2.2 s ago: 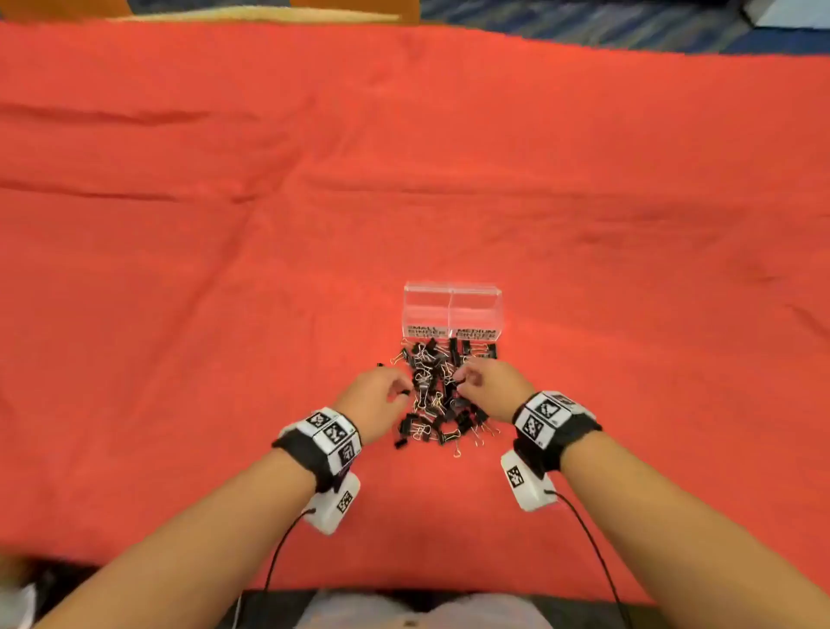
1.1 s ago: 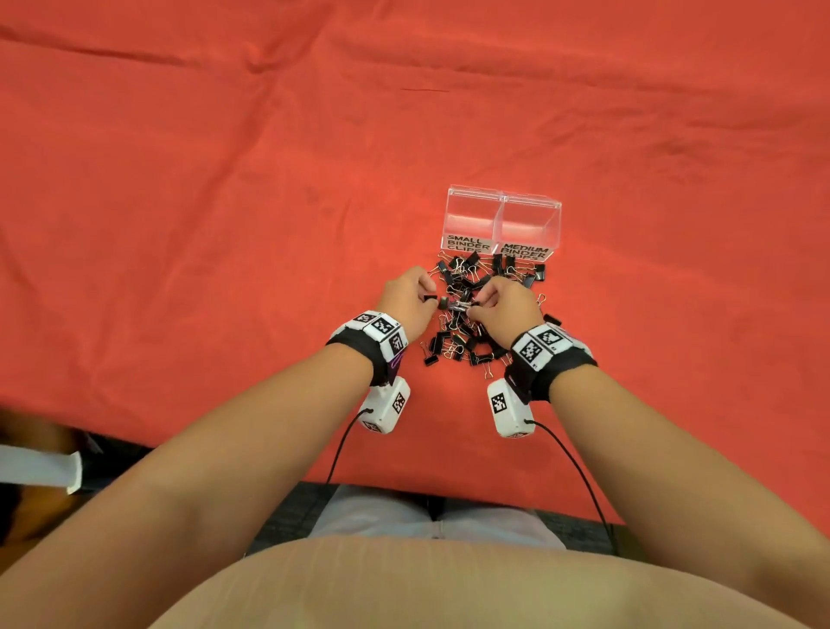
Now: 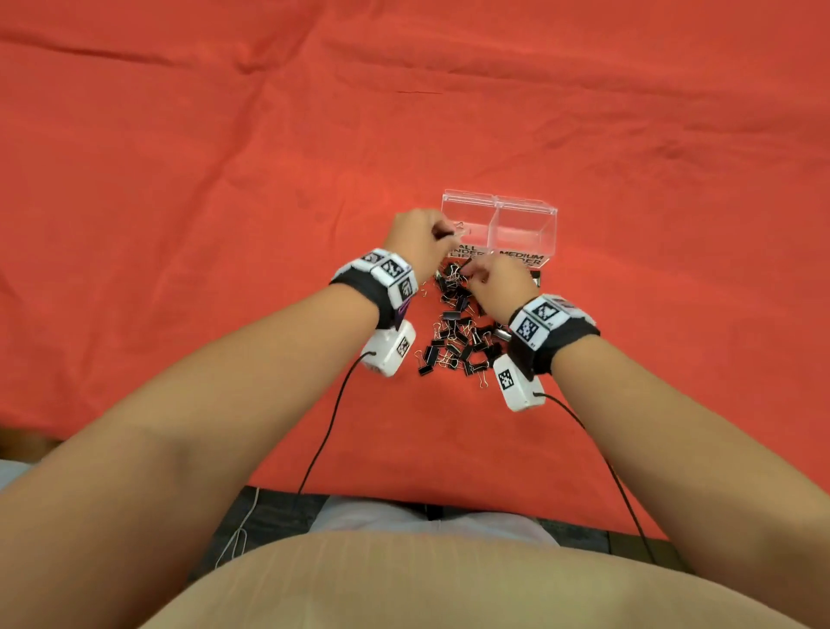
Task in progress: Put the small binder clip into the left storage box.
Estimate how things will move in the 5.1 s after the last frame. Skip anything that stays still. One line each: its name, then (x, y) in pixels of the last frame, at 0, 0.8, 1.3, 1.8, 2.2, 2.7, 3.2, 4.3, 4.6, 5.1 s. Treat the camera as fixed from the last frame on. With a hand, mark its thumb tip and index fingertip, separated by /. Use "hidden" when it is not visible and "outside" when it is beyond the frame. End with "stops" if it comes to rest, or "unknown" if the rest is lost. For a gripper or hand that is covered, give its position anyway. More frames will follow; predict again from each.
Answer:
small black binder clip: hidden (406, 288) (412, 292) (423, 295) (431, 297) (428, 260) (468, 216) (468, 227) stops
small black binder clip: hidden hidden hidden (468, 295) (468, 282) (459, 236) stops
left hand: (456, 236)/(453, 234) (413, 295)/(411, 274) (416, 294)/(419, 285) (442, 290)/(440, 279) (438, 301)/(433, 294) (437, 265)/(432, 260) (477, 226)/(472, 209) (440, 289)/(438, 281) (428, 291)/(427, 259) (432, 288)/(428, 275)
right hand: (477, 275)/(463, 273) (458, 294)/(458, 281) (502, 284)/(489, 281) (456, 305)/(474, 308) (469, 289)/(477, 287) (480, 220)/(473, 209) (498, 292)/(490, 286) (481, 290)/(489, 287) (468, 313)/(478, 299) (471, 306)/(485, 316)

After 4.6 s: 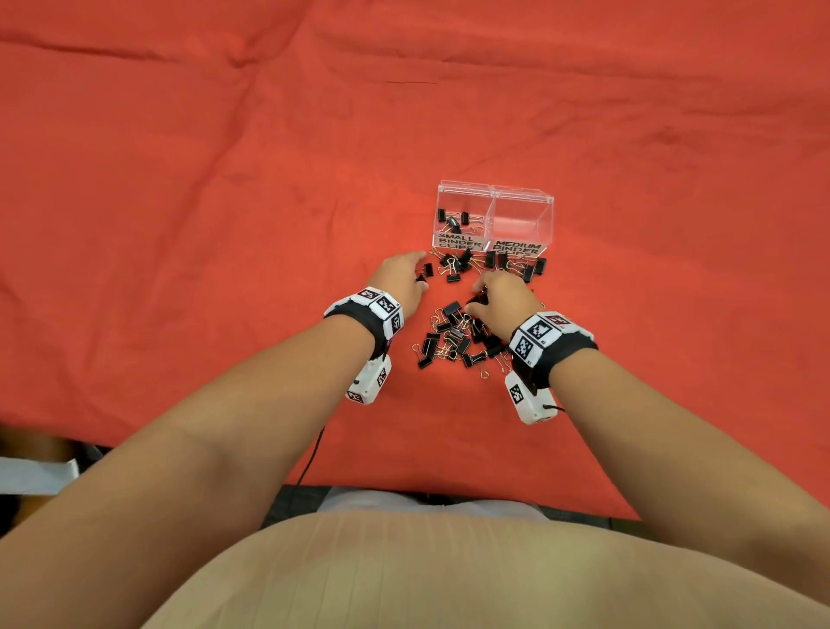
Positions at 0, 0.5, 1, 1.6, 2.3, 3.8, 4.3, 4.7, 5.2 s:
small black binder clip: (427, 271) (427, 274) (417, 273) (463, 203) (462, 215) hidden hidden hidden hidden
small black binder clip: (479, 298) (479, 286) (467, 206) hidden hidden hidden hidden hidden hidden
small black binder clip: hidden hidden hidden hidden (445, 259) (443, 268) (439, 279) (450, 226) hidden
small black binder clip: hidden hidden hidden hidden (462, 269) (477, 292) (480, 204) hidden hidden
left hand: (426, 283)/(425, 250) (430, 280)/(425, 267) (425, 277)/(420, 264) (460, 210)/(466, 198) (449, 294)/(438, 285) (422, 275)/(443, 258) (424, 277)/(433, 263) (450, 233)/(454, 221) (447, 265)/(452, 261)
right hand: (467, 304)/(476, 289) (470, 296)/(484, 307) (467, 203)/(469, 196) (494, 287)/(484, 277) (470, 287)/(473, 284) (467, 293)/(481, 291) (475, 210)/(474, 196) (488, 296)/(483, 302) (480, 300)/(474, 287)

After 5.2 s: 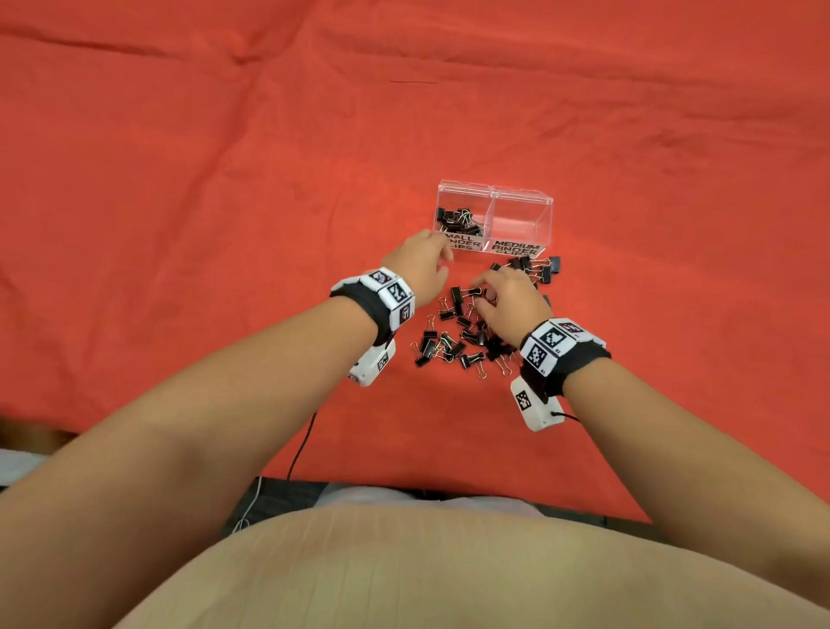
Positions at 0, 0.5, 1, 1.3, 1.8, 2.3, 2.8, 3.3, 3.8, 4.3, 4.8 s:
small black binder clip: hidden (428, 323) (429, 298) (443, 307) (450, 316) (444, 305) (426, 274) (466, 208) hidden hidden hidden
small black binder clip: hidden hidden (447, 328) (447, 328) (462, 329) (467, 305) (474, 199) hidden hidden hidden hidden
left hand: (445, 264)/(450, 261) (430, 331)/(430, 315) (429, 307)/(424, 308) (438, 311)/(441, 308) (443, 314)/(450, 305) (436, 308)/(432, 300) (419, 281)/(420, 274) (448, 214)/(458, 201) (442, 345)/(437, 324) (428, 315)/(425, 295) (429, 344)/(427, 325)
right hand: (478, 299)/(472, 286) (475, 298)/(469, 289) (462, 303)/(466, 300) (512, 276)/(493, 279) (473, 327)/(476, 325) (471, 306)/(476, 304) (482, 199)/(482, 208) (494, 252)/(488, 264) (456, 351)/(460, 337) (484, 308)/(482, 305) (455, 313)/(460, 306)

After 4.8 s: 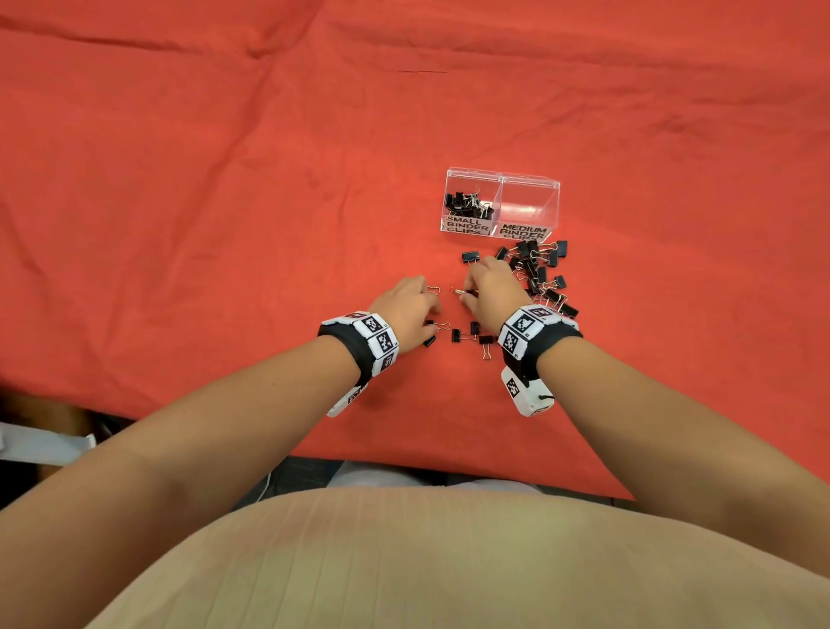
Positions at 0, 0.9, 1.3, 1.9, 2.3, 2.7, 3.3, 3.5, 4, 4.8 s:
small black binder clip: (455, 335) (458, 332) (497, 242) (491, 211) hidden hidden hidden hidden hidden hidden
small black binder clip: (429, 341) (428, 334) (429, 335) (454, 238) (470, 194) hidden hidden hidden hidden hidden
small black binder clip: (475, 328) (475, 328) (475, 328) (475, 328) (475, 328) (475, 328) (471, 326) (482, 341) (469, 339) (463, 282)
left hand: (438, 325)/(436, 307) (425, 337)/(440, 324) (427, 339)/(430, 327) (459, 248)/(458, 235) (473, 197)/(470, 179) (483, 312)/(483, 305) (467, 327)/(477, 320) (479, 341)/(504, 326) (466, 336)/(470, 326) (465, 287)/(461, 281)
right hand: (464, 295)/(468, 288) (452, 340)/(457, 325) (476, 249)/(487, 255) (494, 213)/(487, 216) (510, 319)/(507, 310) (526, 308)/(524, 306) (540, 337)/(541, 336) (520, 359)/(532, 357) (522, 293)/(521, 286) (509, 329)/(507, 314)

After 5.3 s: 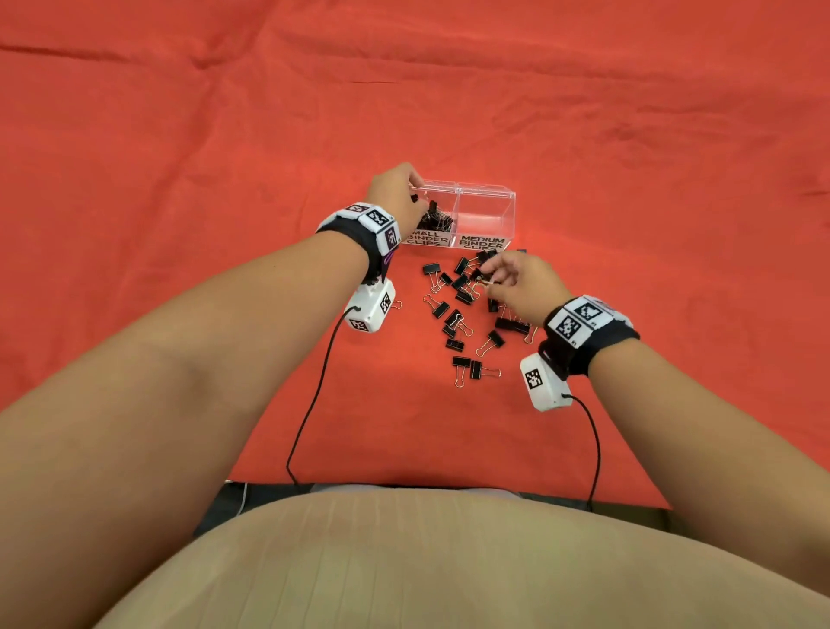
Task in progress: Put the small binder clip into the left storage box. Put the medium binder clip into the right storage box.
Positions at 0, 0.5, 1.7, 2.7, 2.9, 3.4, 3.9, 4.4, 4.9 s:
left hand: (422, 200)/(421, 189) (455, 327)/(442, 313) (416, 205)/(421, 200) (442, 307)/(451, 302) (460, 297)/(475, 275) (445, 294)/(454, 281) (459, 299)/(455, 302) (472, 300)/(466, 305) (479, 346)/(453, 319)
right hand: (489, 288)/(483, 277) (450, 270)/(450, 270) (484, 231)/(470, 237) (504, 294)/(504, 284) (486, 306)/(486, 289) (507, 287)/(513, 279) (505, 314)/(507, 303) (549, 302)/(544, 298) (511, 300)/(515, 292)

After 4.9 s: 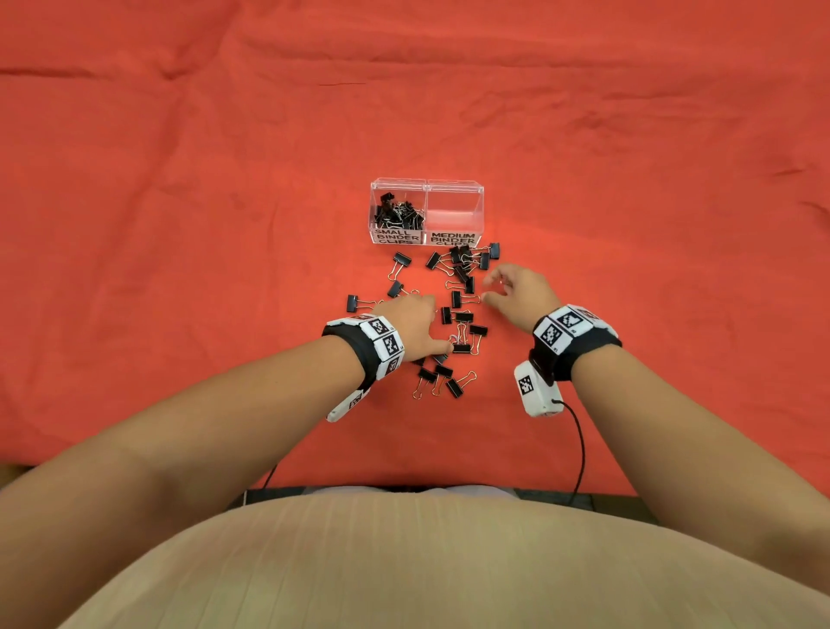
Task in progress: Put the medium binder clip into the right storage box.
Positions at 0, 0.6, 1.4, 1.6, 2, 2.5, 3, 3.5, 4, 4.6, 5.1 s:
medium black binder clip: (351, 303) (351, 303) (351, 303) (351, 303) hidden hidden hidden (364, 316) (391, 305) hidden hidden
small black binder clip: hidden hidden hidden hidden (483, 271) (462, 242) (409, 206) hidden hidden hidden hidden
left hand: (453, 342)/(428, 317) (450, 278)/(460, 257) (421, 276)/(422, 258) (443, 292)/(454, 273) (427, 271)/(420, 276) (381, 198)/(392, 194) (355, 256)/(375, 251) (367, 322)/(375, 307) (391, 314)/(393, 294) (395, 314)/(394, 296) (400, 294)/(398, 279)
right hand: (484, 295)/(488, 287) (491, 286)/(487, 276) (483, 290)/(488, 276) (493, 292)/(493, 281) (482, 280)/(472, 266) (468, 248)/(447, 224) (410, 201)/(404, 184) (469, 317)/(451, 308) (435, 340)/(437, 324) (432, 322)/(434, 315) (427, 309)/(430, 294)

